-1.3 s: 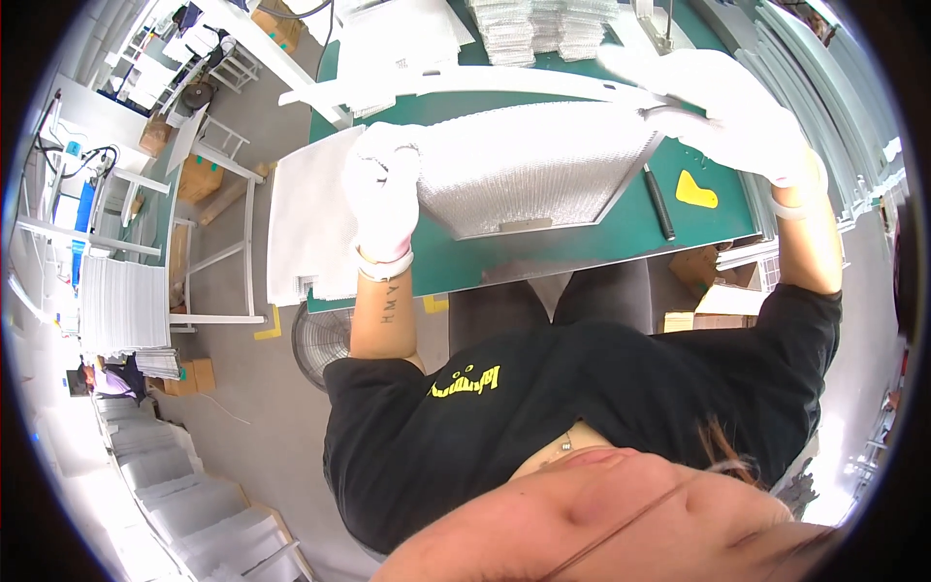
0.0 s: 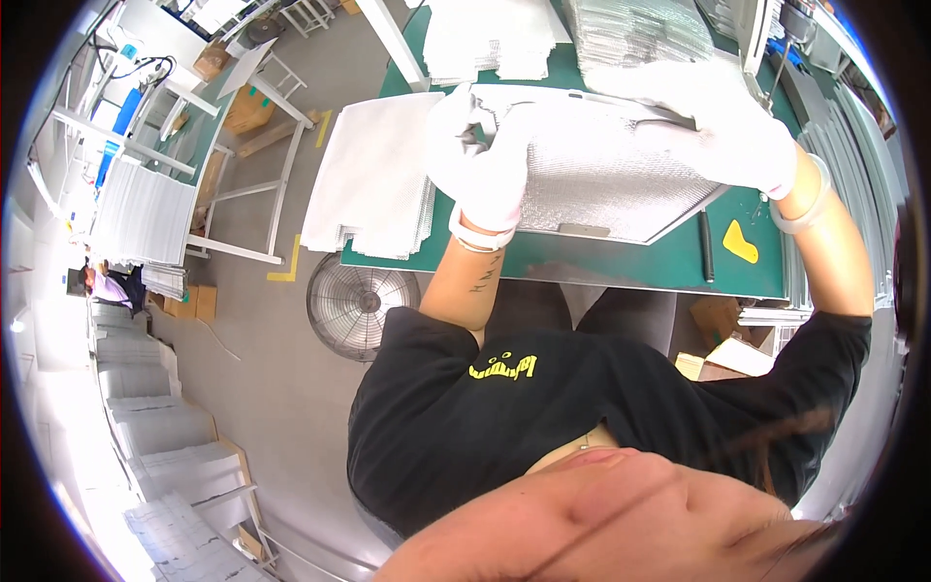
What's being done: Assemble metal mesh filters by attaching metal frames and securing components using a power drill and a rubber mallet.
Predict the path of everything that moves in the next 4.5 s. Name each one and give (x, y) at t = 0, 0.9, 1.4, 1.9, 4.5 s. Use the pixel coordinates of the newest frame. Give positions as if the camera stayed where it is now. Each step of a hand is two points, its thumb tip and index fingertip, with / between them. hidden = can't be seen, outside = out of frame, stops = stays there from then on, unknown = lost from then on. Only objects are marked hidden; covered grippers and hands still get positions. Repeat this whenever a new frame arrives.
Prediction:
metal mesh filter with frame: (596, 163) (589, 163) (588, 136) (563, 160) (584, 164)
rubber mallet with black handle: (706, 233) (706, 233) (706, 233) (752, 235) (723, 246)
left hand: (519, 116)/(466, 94) (488, 113)/(471, 89) (462, 77)/(454, 43) (688, 214)/(719, 208) (720, 216)/(721, 211)
right hand: (647, 127)/(614, 88) (652, 134)/(611, 103) (718, 210)/(726, 183) (739, 265)/(748, 235) unknown

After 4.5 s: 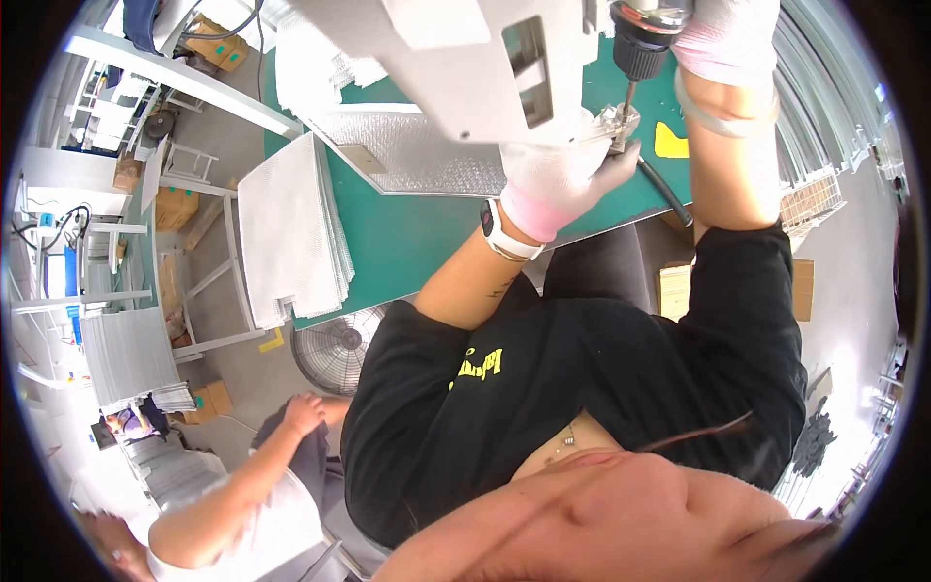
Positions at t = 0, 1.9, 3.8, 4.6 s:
metal mesh filter with frame: (444, 157) (561, 266) (566, 273) (580, 286)
power drill with grey feeder attachment: (644, 26) (620, 74) (601, 109) (601, 166)
left hand: (626, 141)/(623, 137) (521, 232)/(513, 220) (548, 255)/(545, 225) (564, 268)/(563, 239)

